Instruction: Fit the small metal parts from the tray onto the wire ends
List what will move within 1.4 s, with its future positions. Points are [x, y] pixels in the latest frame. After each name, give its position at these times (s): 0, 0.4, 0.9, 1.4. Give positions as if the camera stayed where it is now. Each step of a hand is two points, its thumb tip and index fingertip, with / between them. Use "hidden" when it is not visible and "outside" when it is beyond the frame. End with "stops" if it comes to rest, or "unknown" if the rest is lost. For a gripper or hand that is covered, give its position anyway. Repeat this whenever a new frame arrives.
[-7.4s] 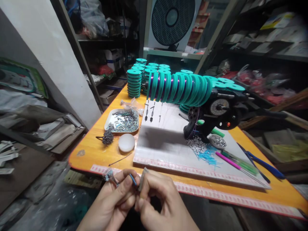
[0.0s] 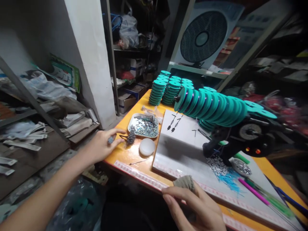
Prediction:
small dark grey spiky bunch of parts: [131, 138] [131, 151] [145, 183] [137, 181]
bundle of light blue small tubes: [111, 140] [112, 150] [123, 188] [127, 188]
left hand: [124, 139]/[126, 135] [131, 153]/[131, 154] [145, 183]/[149, 178] [162, 186]/[151, 182]
right hand: [168, 194]/[164, 195] [166, 191]/[160, 192] [165, 188]/[160, 190] [164, 197]/[159, 193]

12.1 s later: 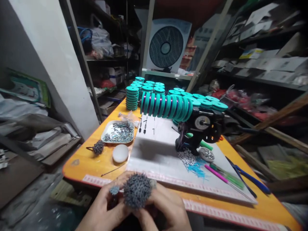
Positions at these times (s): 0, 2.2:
large dark grey spiky bunch of parts: [138, 191] [109, 197]
left hand: [130, 197]/[131, 180] [136, 195]/[124, 190]
right hand: [139, 208]/[136, 214] [138, 201]/[132, 202]

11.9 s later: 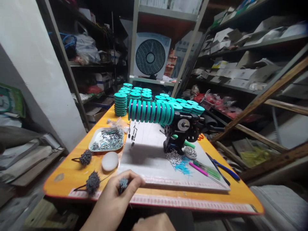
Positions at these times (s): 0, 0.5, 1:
bundle of light blue small tubes: [123, 184] [111, 191] [98, 199]

